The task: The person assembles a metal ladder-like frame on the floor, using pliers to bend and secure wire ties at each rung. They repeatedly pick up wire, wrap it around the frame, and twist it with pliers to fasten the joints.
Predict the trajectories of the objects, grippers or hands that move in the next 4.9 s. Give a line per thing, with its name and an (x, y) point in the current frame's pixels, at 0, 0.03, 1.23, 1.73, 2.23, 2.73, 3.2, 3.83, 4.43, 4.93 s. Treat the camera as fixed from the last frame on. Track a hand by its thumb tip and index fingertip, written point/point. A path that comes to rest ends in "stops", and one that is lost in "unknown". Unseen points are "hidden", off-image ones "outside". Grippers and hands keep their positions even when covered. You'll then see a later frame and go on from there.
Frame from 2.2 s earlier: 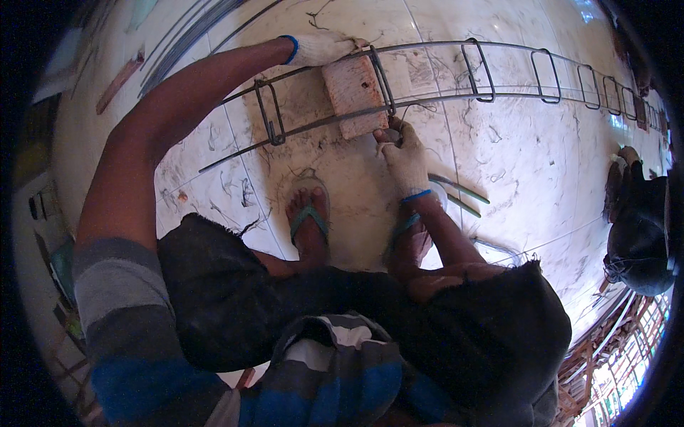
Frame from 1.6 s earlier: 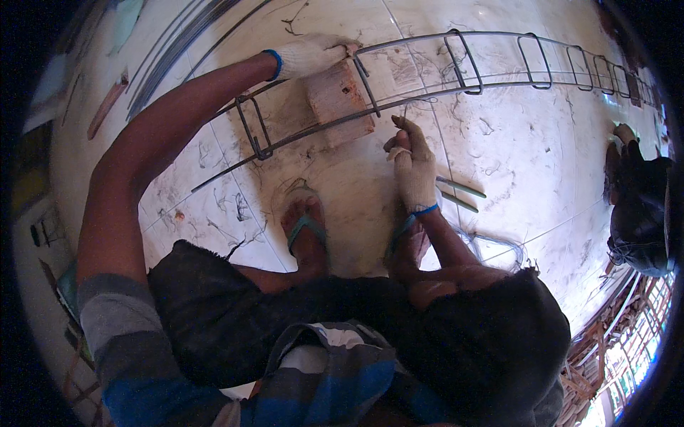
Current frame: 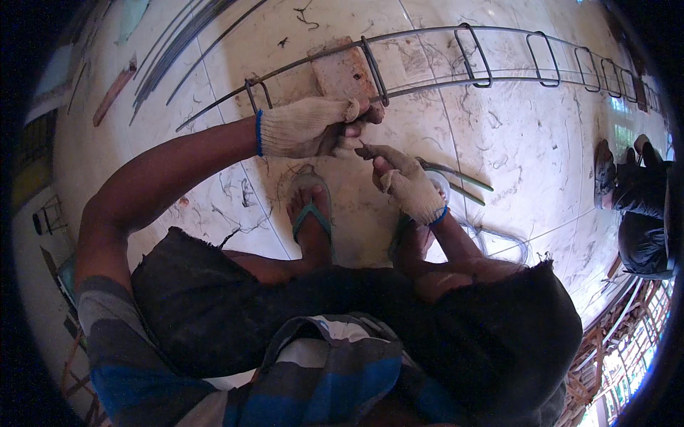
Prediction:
short thin tie wire: (361, 143) (360, 143) (394, 122) (391, 104) (388, 105) (388, 107) (386, 106) (385, 99) (392, 103) (392, 85)
left hand: (361, 99)/(376, 125) (361, 101)/(375, 126) (347, 87)/(354, 87) (361, 78)/(370, 65) (374, 81)/(373, 74) (369, 86)/(367, 82) (368, 90)/(368, 85) (367, 97)/(371, 88) (372, 92)/(379, 86) (376, 94)/(383, 87)
right hand: (374, 160)/(358, 155) (374, 161)/(358, 157) (427, 129)/(415, 120) (404, 130)/(404, 107) (393, 132)/(399, 114) (388, 137)/(395, 100) (386, 138)/(394, 98) (392, 132)/(392, 96) (409, 117)/(411, 108) (400, 73)/(397, 70)

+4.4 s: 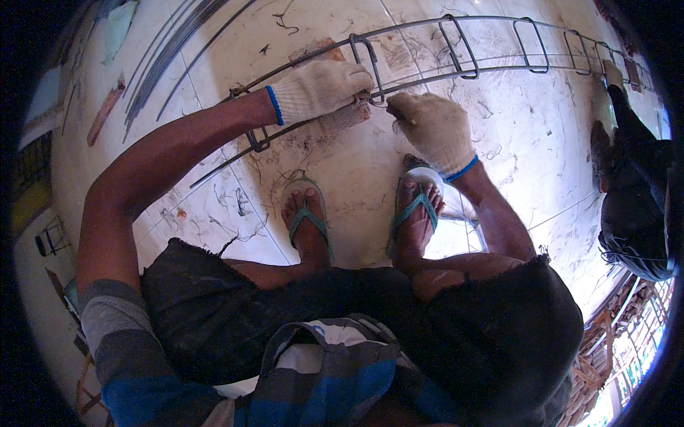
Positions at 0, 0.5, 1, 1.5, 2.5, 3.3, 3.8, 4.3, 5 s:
short thin tie wire: (378, 105) (377, 86) (378, 84) (373, 97) (366, 102) (367, 101) (370, 100) (371, 101) (374, 95)
left hand: (357, 95)/(364, 88) (361, 97)/(367, 89) (362, 99)/(368, 94) (359, 100)/(364, 94) (358, 89)/(353, 96) (348, 99)/(362, 89) (353, 93)/(371, 89) (358, 89)/(361, 83) (359, 88)/(366, 83)
right hand: (396, 118)/(398, 109) (384, 74)/(382, 71) (395, 60)/(397, 52) (389, 104)/(380, 73) (399, 124)/(380, 103) (389, 124)/(376, 101) (388, 129)/(377, 103) (381, 131)/(391, 120) (389, 91)/(393, 85)

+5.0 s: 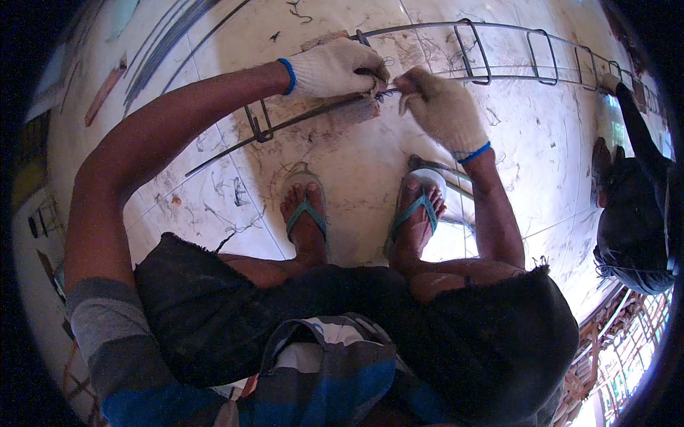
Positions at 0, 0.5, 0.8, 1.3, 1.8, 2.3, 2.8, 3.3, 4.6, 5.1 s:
green-handled pliers: (440, 172) (440, 172) (440, 172) (440, 172) (440, 172) (440, 172) (440, 172) (445, 172) (426, 154) (398, 138)
left hand: (370, 83)/(377, 79) (358, 79)/(369, 81) (354, 81)/(366, 84) (354, 75)/(365, 76) (397, 76)/(401, 64) (365, 98)/(354, 89) (388, 92)/(370, 73) (371, 98)/(368, 90) (368, 32)/(371, 28) (368, 36)/(366, 32)
right hand: (402, 89)/(405, 83) (388, 106)/(386, 104) (394, 107)/(385, 111) (390, 113)/(381, 112) (387, 113)/(387, 102) (407, 86)/(415, 94) (361, 134)/(369, 117) (455, 196)/(458, 165) (425, 178)/(424, 154) (401, 153)/(398, 142)

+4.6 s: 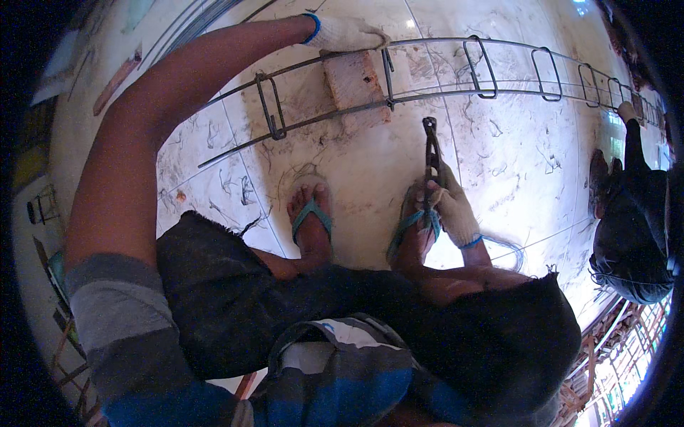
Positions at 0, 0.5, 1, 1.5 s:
green-handled pliers: (432, 160) (406, 143) (395, 143) (391, 144)
left hand: (382, 42)/(384, 39) (382, 47)/(379, 43) (387, 38)/(372, 34) (385, 41)/(365, 40)
right hand: (430, 184)/(429, 162) (407, 159)/(405, 149) (398, 160)/(400, 143) (400, 157)/(395, 145)

